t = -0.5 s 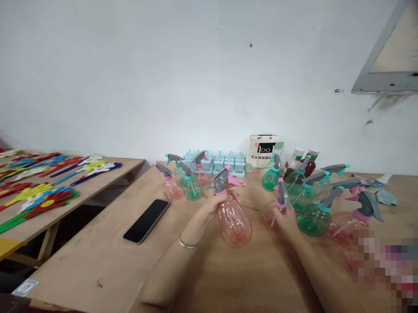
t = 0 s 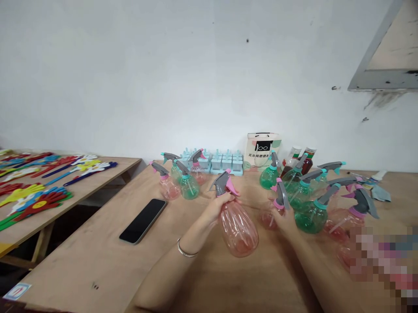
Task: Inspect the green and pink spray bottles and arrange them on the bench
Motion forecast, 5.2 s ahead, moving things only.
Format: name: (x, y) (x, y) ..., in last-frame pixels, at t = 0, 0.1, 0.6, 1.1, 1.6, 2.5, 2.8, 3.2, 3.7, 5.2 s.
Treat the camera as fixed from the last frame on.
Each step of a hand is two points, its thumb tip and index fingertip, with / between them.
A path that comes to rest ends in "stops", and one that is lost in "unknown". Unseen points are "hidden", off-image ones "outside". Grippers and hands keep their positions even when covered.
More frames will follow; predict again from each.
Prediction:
pink spray bottle: (237, 223) (238, 224) (240, 226) (240, 233) (192, 202) (175, 203) stops
pink spray bottle: (273, 213) (272, 213) (271, 213) (271, 214) (271, 213) (267, 214) (257, 217) (238, 231) (233, 237) (227, 230)
green spray bottle: (312, 215) (312, 215) (312, 215) (312, 215) (312, 215) (312, 215) (312, 215) (312, 215) (312, 215) (267, 215)
right hand: (271, 204)/(271, 194) (270, 204)/(270, 195) (270, 204)/(269, 197) (269, 204)/(268, 197) (271, 206)/(273, 200) (269, 211)/(269, 202) (263, 218)/(260, 200) (258, 231)/(251, 211) (309, 211)/(335, 208) (261, 218)/(270, 203)

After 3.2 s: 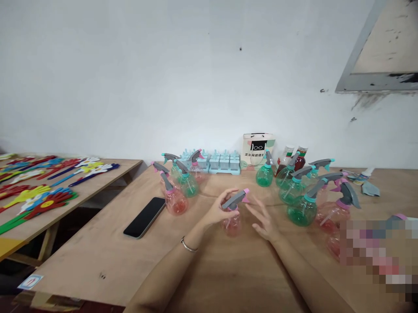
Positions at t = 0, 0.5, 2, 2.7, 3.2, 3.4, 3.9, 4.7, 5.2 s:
pink spray bottle: (232, 221) (228, 227) (222, 220) (229, 226) (231, 224) (228, 228) (230, 228) (160, 233) (158, 225)
green spray bottle: (302, 209) (302, 207) (261, 210) stops
left hand: (241, 212)/(238, 190) (233, 218)/(243, 203) (226, 199)/(236, 192) (237, 198)/(243, 196) (238, 194)/(241, 197) (242, 202)/(245, 201) (247, 204)/(248, 201) (167, 206)/(151, 204) (159, 206)/(126, 204)
right hand: (253, 224)/(246, 205) (299, 204)/(321, 200) (256, 213)/(264, 198) (257, 213)/(265, 200) (258, 214)/(265, 200) (257, 213)/(265, 200) (258, 213)/(265, 200) (258, 213)/(265, 199) (257, 212)/(266, 196)

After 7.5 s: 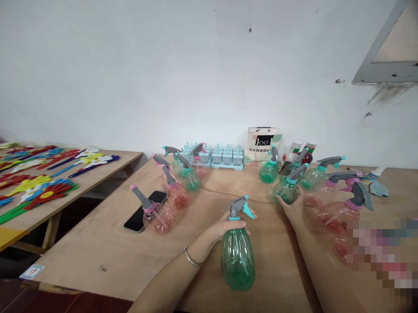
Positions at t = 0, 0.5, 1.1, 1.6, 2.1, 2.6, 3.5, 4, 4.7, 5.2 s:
green spray bottle: (237, 253) (239, 244) (230, 221) (218, 209) (214, 173) (217, 166) stops
pale green spray bottle: (286, 190) (285, 190) (286, 190) (284, 189) (275, 195) (255, 203) (232, 218) (228, 218) (230, 214) (237, 222)
pink spray bottle: (347, 247) (347, 247) (347, 247) (347, 247) (347, 247) (347, 247) (347, 247) (347, 247) (274, 199) (270, 201)
left hand: (247, 224)/(249, 215) (241, 212)/(240, 209) (237, 205)/(233, 193) (225, 208)/(207, 187) (221, 178)/(205, 170) (223, 173)/(208, 168) (242, 214)/(246, 189) (234, 223)/(247, 194) (235, 199)/(242, 182) (239, 192)/(245, 193)
right hand: (276, 195)/(297, 184) (276, 194)/(297, 185) (276, 195)/(296, 185) (275, 195)/(295, 184) (267, 200)/(283, 187) (250, 212)/(262, 194) (247, 224)/(242, 208) (353, 233)/(414, 249) (267, 202)/(277, 192) (265, 203)/(273, 192)

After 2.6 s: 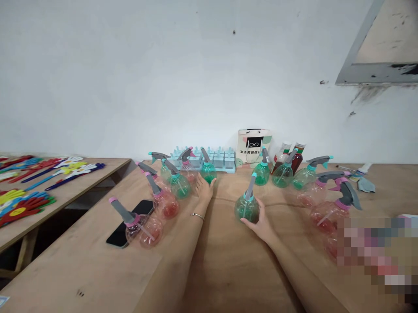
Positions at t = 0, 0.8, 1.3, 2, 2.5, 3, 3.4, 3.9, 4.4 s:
pale green spray bottle: (247, 208) (221, 227) (218, 227) (219, 224) (225, 233) (224, 231) (227, 232) (227, 228) (210, 204)
pink spray bottle: (339, 245) (339, 245) (339, 245) (266, 203) (263, 204) stops
left hand: (215, 177)/(199, 173) (233, 222)/(236, 195) (225, 231)/(237, 200) (223, 207)/(231, 187) (227, 199)/(235, 199) (224, 195)/(233, 196) (228, 198)/(231, 194) (230, 202)/(229, 198) (216, 192)/(213, 179)
right hand: (243, 217)/(254, 198) (240, 231)/(234, 214) (345, 235)/(403, 248) (259, 206)/(270, 195) (257, 207)/(266, 195) stops

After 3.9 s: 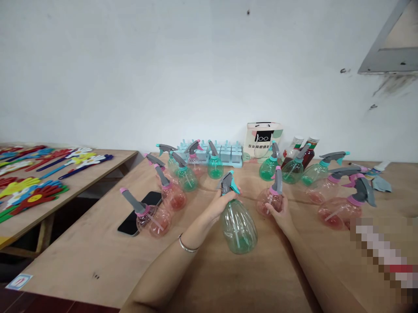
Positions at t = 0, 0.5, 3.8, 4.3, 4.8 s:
pale green spray bottle: (238, 222) (218, 197) (209, 182) stops
pink spray bottle: (271, 200) (272, 200) (242, 225) (238, 220) (239, 222)
left hand: (241, 196)/(239, 192) (225, 185)/(222, 173) (250, 200)/(247, 193) (247, 203)/(244, 193) (249, 205)/(245, 197)

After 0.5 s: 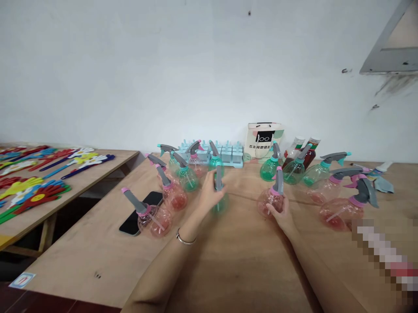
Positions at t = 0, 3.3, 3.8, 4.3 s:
pale green spray bottle: (219, 197) (210, 183) stops
pink spray bottle: (272, 201) (243, 226) (239, 221) (240, 222)
left hand: (225, 186)/(222, 173) (251, 200)/(248, 194) (248, 204)/(245, 193) (250, 205)/(246, 197)

